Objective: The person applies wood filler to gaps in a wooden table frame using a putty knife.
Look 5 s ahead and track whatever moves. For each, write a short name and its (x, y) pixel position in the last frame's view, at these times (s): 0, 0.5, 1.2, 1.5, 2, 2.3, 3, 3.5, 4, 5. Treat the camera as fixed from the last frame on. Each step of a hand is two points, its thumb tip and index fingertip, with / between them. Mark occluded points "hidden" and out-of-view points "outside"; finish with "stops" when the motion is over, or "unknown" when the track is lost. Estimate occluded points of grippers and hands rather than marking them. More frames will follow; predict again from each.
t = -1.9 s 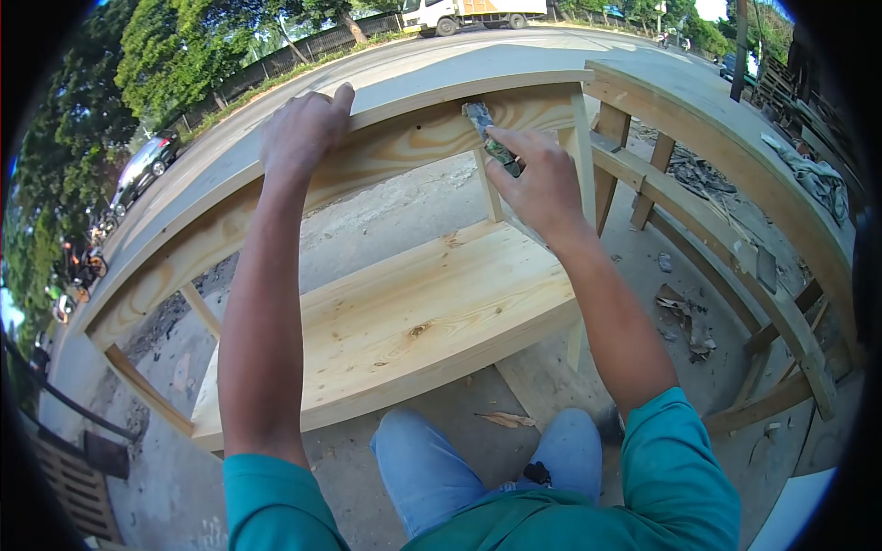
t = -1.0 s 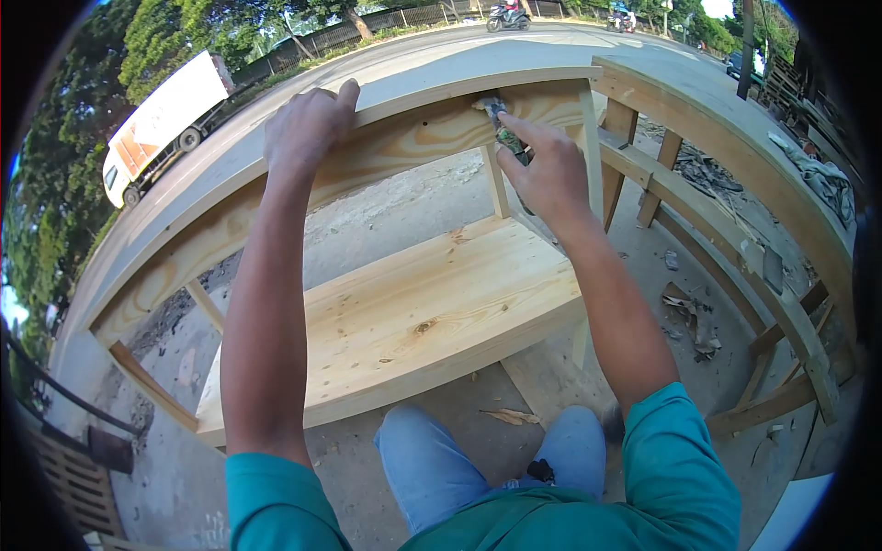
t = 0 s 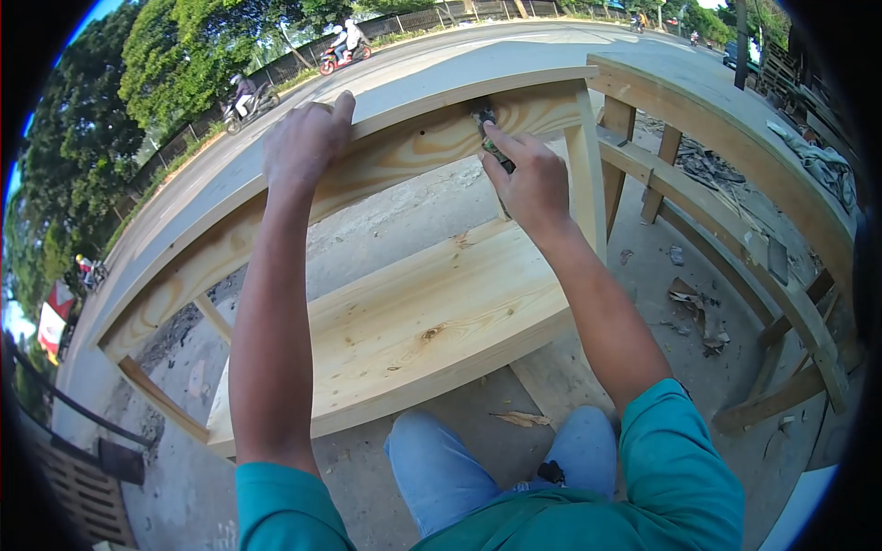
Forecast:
green-handled putty knife: (493, 146) (501, 156) (515, 144) (512, 143) (510, 146) (507, 159) (503, 154) (520, 158) (514, 299) (564, 319)
right hand: (483, 156)/(486, 127) (491, 165)/(490, 135) (503, 152)/(504, 122) (501, 151)/(502, 121) (502, 157)/(500, 124) (494, 165)/(492, 133) (495, 161)/(492, 132) (517, 172)/(513, 144) (531, 295)/(518, 299) (561, 325)/(563, 303)

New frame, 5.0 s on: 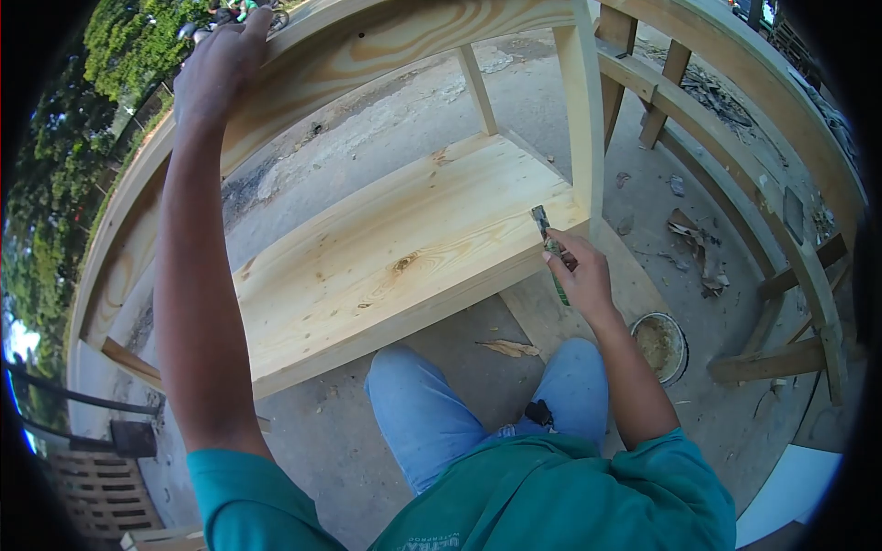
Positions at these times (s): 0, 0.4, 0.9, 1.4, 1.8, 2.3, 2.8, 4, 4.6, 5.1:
green-handled putty knife: (553, 248) (558, 275) (545, 253) (529, 229) (514, 208) (466, 103) (462, 88) (317, 171) (357, 98) (390, 69)
right hand: (549, 255)/(551, 230) (563, 286)/(554, 260) unknown

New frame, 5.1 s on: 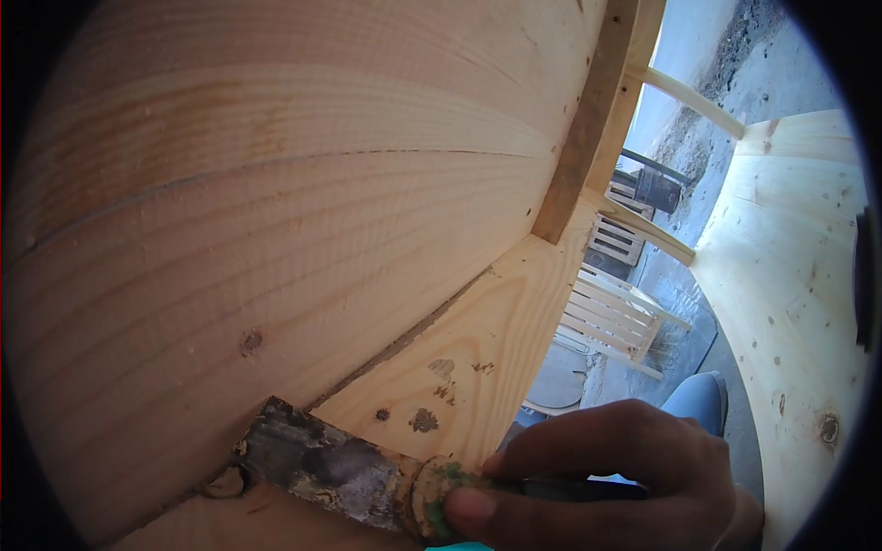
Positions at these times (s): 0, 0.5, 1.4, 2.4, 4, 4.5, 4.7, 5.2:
green-handled putty knife: (430, 496) (409, 517) (547, 415) (699, 487) hidden hidden hidden outside
left hand: (342, 189)/(367, 176) (349, 198)/(376, 184) (441, 171)/(459, 160) (609, 126)/(591, 117) (329, 353)/(308, 352) unknown
right hand: (497, 519)/(493, 504) (491, 547)/(481, 540) (565, 435)/(550, 372) (678, 513)/(711, 472) (274, 450)/(262, 430) unknown

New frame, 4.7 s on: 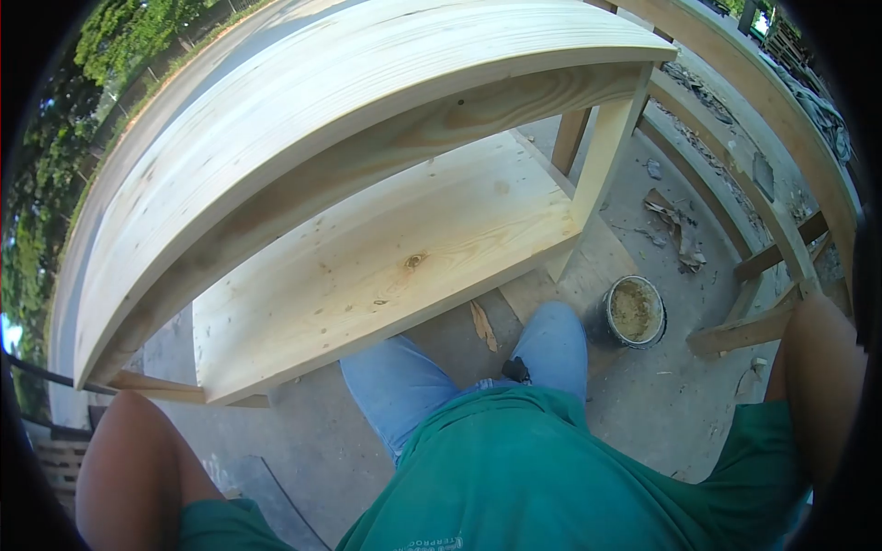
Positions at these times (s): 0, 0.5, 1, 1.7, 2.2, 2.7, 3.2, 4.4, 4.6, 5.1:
green-handled putty knife: hidden (822, 298) (528, 187) (508, 105) (506, 109) (483, 108) (492, 107) (483, 87) (488, 91) (492, 88)

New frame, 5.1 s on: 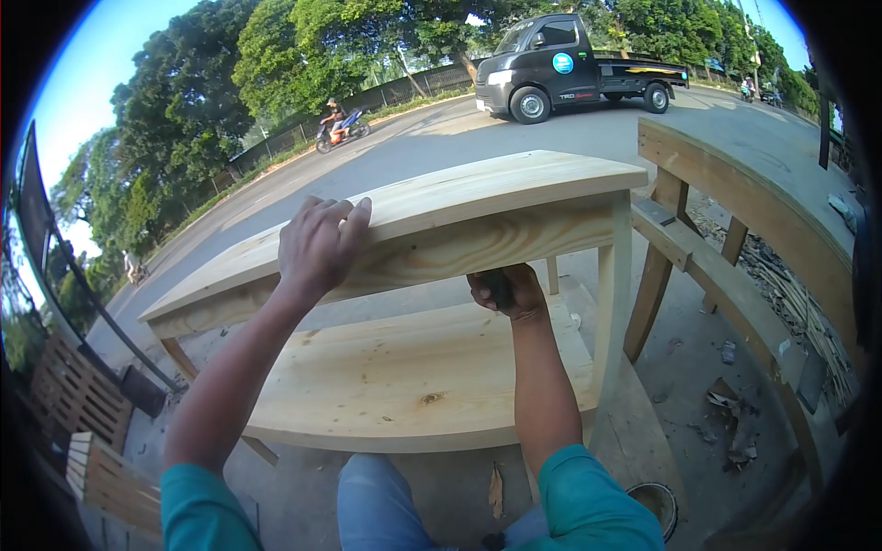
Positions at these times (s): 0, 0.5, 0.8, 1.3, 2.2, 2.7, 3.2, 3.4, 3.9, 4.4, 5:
green-handled putty knife: (496, 287) (491, 292) (495, 290) (497, 290) (499, 321) (469, 228) (462, 235) (465, 249) (473, 238) stops
left hand: (365, 208)/(349, 227) (361, 211)/(349, 229) (361, 209)/(351, 226) (360, 214)/(347, 230) (363, 196)/(349, 212) (363, 171)/(349, 190) (361, 178)/(349, 194) unknown
right hand: (507, 254)/(479, 252) (503, 254)/(473, 255) (507, 252)/(474, 260) (507, 253)/(474, 245) (509, 310)/(499, 297) (465, 241)/(467, 213) (454, 242)/(458, 213) (455, 249)/(462, 221) (462, 243)/(469, 213) (458, 244)/(465, 216) (464, 244)/(472, 219)

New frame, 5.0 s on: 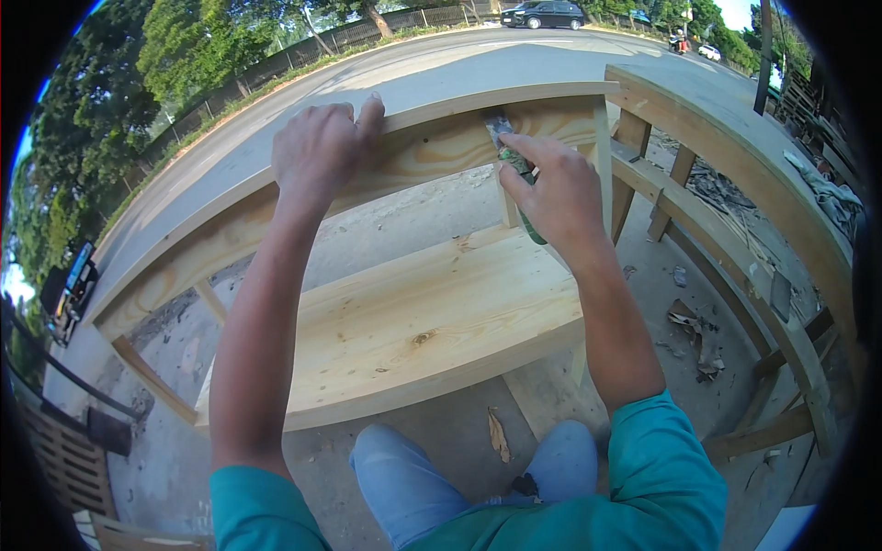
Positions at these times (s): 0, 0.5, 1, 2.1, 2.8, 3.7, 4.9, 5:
green-handled putty knife: (514, 161) (539, 202) (645, 188) (610, 347) (616, 349) (622, 338) (559, 437) (560, 433)
left hand: (375, 100)/(344, 130) (372, 97)/(342, 128) (376, 95)/(345, 126) (368, 93)/(330, 104) (353, 93)/(315, 96) (360, 95)/(320, 97) (324, 113)/(299, 143) (257, 142)/(252, 141)
right hand: (507, 168)/(509, 144) (541, 204)/(536, 185) (647, 179)/(645, 152) (604, 354)/(613, 332) (613, 360)/(609, 339) (618, 353)/(615, 333) (560, 448)/(559, 429) (558, 444)/(558, 425)

